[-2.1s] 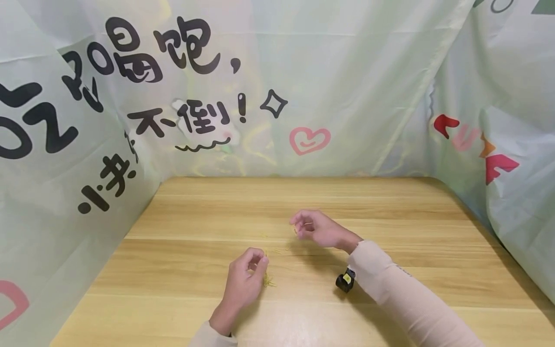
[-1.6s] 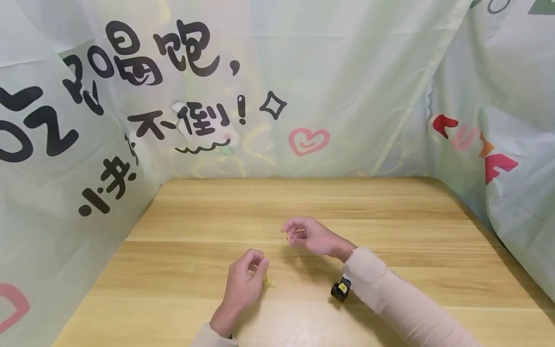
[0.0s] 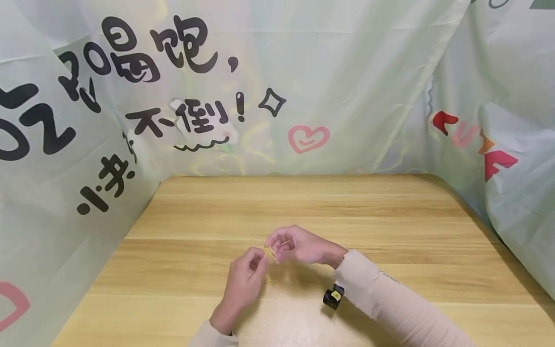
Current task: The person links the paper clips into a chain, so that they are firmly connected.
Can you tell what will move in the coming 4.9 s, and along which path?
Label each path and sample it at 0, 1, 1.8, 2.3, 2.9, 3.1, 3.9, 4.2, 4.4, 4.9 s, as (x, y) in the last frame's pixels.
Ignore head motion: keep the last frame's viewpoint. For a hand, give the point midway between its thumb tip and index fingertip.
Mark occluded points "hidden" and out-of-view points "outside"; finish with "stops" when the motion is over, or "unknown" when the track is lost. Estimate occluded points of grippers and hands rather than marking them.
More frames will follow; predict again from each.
yellow paper clip: hidden hidden hidden hidden (292, 234) (291, 233) (286, 235) (285, 234) (284, 234) (280, 236)
right hand: (277, 255) (272, 245) (291, 241) (295, 247) (292, 235) (293, 236) (289, 239) (287, 235) (286, 235) (280, 239)

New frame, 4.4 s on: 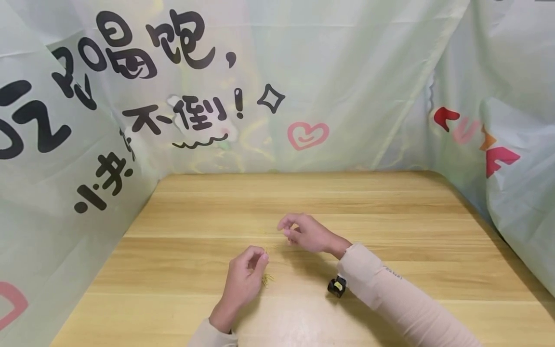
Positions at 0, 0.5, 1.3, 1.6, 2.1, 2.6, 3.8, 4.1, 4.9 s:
yellow paper clip: (284, 232) (279, 234) (269, 246) (268, 247) (268, 250) (273, 241) hidden hidden hidden
right hand: (286, 233) (279, 238) (272, 247) (272, 249) (273, 253) (277, 237) (277, 244) (280, 249) (293, 253)

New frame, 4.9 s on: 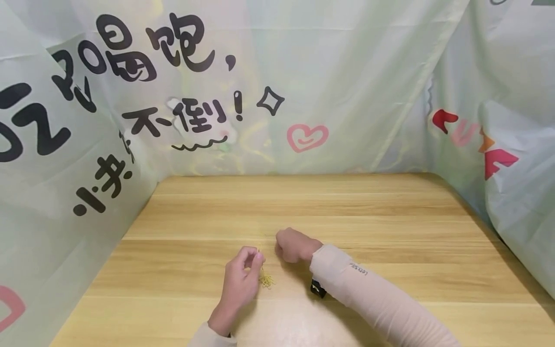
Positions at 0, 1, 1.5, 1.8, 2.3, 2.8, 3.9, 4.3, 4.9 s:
yellow paper clip: hidden (279, 246) (278, 243) (276, 242) (271, 243) (268, 247) (266, 238) (262, 250) hidden
right hand: (293, 255) (281, 251) (280, 247) (280, 246) (276, 247) (273, 249) (268, 237) (263, 243) (265, 228)

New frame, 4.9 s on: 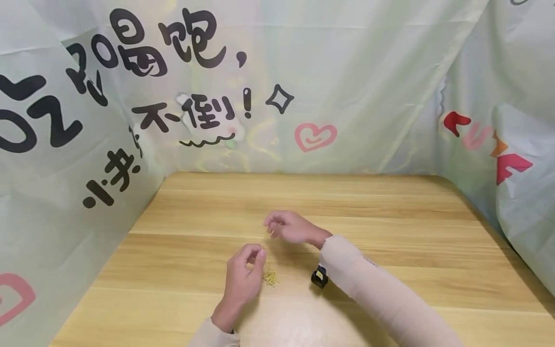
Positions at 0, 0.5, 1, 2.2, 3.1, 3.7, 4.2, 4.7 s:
yellow paper clip: hidden hidden hidden (283, 227) (281, 229) (271, 236) (268, 240) (265, 243)
right hand: (271, 226) (273, 231) (282, 234) (285, 229) (281, 231) (272, 240) (269, 245) (267, 247)

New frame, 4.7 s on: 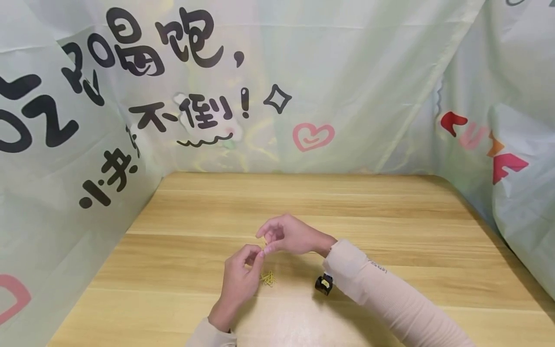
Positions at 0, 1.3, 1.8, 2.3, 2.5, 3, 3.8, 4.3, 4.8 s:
yellow paper clip chain: (267, 278) (269, 269) (267, 238) (268, 220) (274, 213) (293, 213) (302, 227) (296, 239) (289, 250)
yellow paper clip: (263, 243) (270, 231) (269, 204) (271, 165) (282, 155) hidden hidden hidden hidden
left hand: (267, 256) (277, 253) (282, 266) (283, 284) (282, 282) (247, 253) (233, 244) (244, 236) (262, 233)
right hand: (265, 247) (275, 225) (273, 201) (280, 155) (290, 143) (347, 158) (378, 200) (355, 208) (322, 221)

